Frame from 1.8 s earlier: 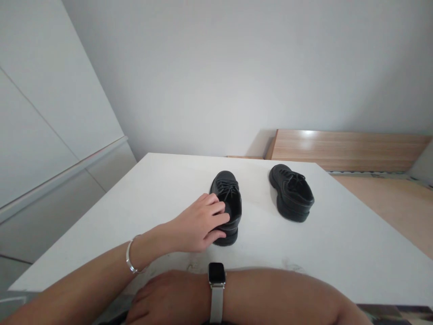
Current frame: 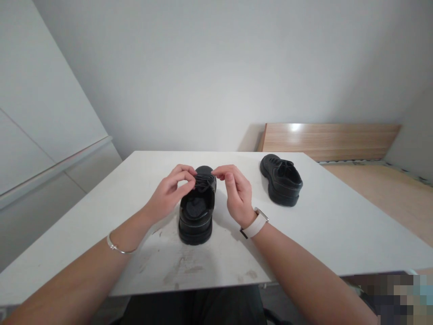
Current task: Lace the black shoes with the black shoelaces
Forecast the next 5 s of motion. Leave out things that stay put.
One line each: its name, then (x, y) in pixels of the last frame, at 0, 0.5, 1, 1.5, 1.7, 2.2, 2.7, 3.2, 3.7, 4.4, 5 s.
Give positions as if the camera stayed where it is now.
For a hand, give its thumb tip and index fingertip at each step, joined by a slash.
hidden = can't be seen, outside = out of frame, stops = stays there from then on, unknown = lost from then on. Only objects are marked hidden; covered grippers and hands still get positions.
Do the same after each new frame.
left hand: (192, 179)/(193, 190) (195, 184)/(195, 184) (192, 178)/(191, 180) (194, 178)/(189, 182) (193, 181)/(189, 175) (185, 169)/(184, 175) (184, 172)/(185, 179) (193, 179)/(192, 180) (194, 181)/(191, 183) (193, 180)/(191, 182) (193, 176)/(189, 180)
right hand: (224, 174)/(212, 177) (208, 180)/(210, 182) (210, 181)/(211, 175) (210, 179)/(210, 179) (210, 179)/(212, 176) (215, 174)/(216, 178) (211, 180)/(213, 181) (209, 179)/(213, 183) (210, 178)/(215, 172) (213, 176)/(211, 177) (214, 172)/(216, 172)

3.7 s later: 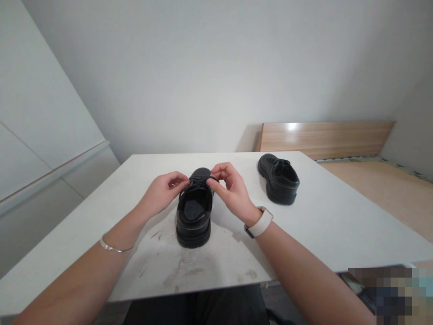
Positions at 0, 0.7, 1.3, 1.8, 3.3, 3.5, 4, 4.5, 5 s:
left hand: (192, 182)/(189, 184) (192, 182)/(189, 184) (191, 178)/(188, 182) (187, 175)/(184, 179) (189, 177)/(191, 179) (191, 181)/(193, 180) (189, 176)/(187, 178) (190, 178)/(187, 181) (186, 178)/(182, 179)
right hand: (208, 179)/(213, 173) (211, 177)/(209, 178) (212, 173)/(214, 173) (213, 174)/(216, 178) (211, 178)/(207, 176) (211, 181)/(208, 179) (212, 176)/(213, 176) (215, 179)/(216, 178) (218, 171)/(220, 172)

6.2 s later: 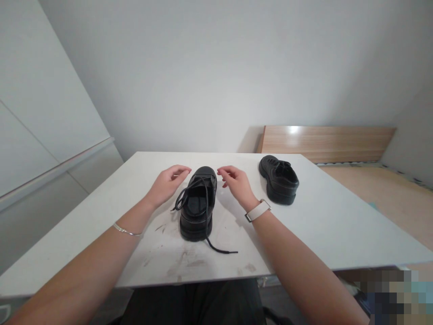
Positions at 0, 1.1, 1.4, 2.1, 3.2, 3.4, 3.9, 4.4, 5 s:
black leather shoe: (198, 205) (198, 205) (198, 205) (198, 205) (196, 203) (195, 203) (200, 167) (195, 200) (194, 201)
black shoelace: (202, 194) (202, 179) (206, 165) (192, 163) (109, 211) stops
gray insole: hidden hidden hidden hidden hidden hidden (139, 190) (98, 200) (106, 222)
left hand: (191, 171)/(192, 175) (188, 181)/(186, 182) (164, 167)/(161, 166) (170, 133)/(169, 143) (184, 219)/(186, 195) (189, 223)/(187, 192) (136, 186)/(177, 205) (94, 208)/(103, 207) (182, 241)/(167, 200)
right hand: (220, 169)/(217, 175) (218, 183)/(220, 184) (249, 158)/(249, 160) (188, 105)/(190, 124) (192, 207)/(190, 206) (192, 199)/(193, 200) (153, 192)/(157, 194) (169, 243)/(179, 210) (183, 225)/(179, 209)

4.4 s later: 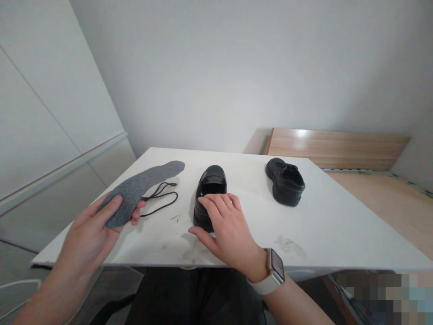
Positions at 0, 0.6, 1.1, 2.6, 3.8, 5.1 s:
black leather shoe: (210, 194) (208, 195) (194, 191) (156, 161) stops
black leather shoe: (286, 181) (286, 181) (286, 181) (208, 189) (208, 200) (208, 200)
black shoelace: (286, 168) (286, 168) (286, 168) (286, 168) (205, 181) (201, 185)
gray insole: (141, 188) (158, 213) stops
left hand: (128, 195)/(133, 194) (196, 229)/(185, 193) (194, 204)/(179, 191) (207, 183)/(211, 175) (207, 183)/(207, 181) (201, 179)/(198, 179)
right hand: (189, 229)/(197, 202) (199, 215)/(195, 201) (256, 193)/(253, 183) (193, 208)/(193, 211) (212, 179)/(206, 180) (213, 176)/(213, 179)

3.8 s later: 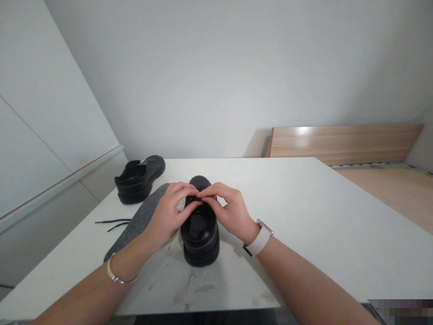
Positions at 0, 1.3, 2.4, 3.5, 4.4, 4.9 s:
left hand: (201, 200)/(200, 198) (193, 196)/(190, 195) (191, 195)/(188, 199) (190, 195)/(190, 194) (165, 179)/(166, 175) (189, 192)/(190, 189)
right hand: (205, 196)/(197, 199) (207, 191)/(207, 194) (211, 185)/(210, 190) (206, 194)/(208, 195) (234, 167)/(230, 174) (209, 193)/(208, 190)

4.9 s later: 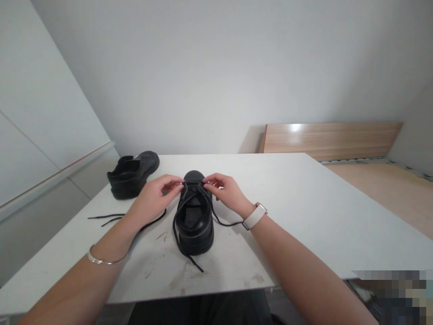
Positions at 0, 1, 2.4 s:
black shoelace: (194, 197) (193, 194) (194, 179)
left hand: (185, 185)/(185, 183) (184, 187)/(183, 179) (157, 168)/(156, 169)
right hand: (204, 186)/(203, 184) (204, 183)/(206, 181) (225, 165)/(227, 167)

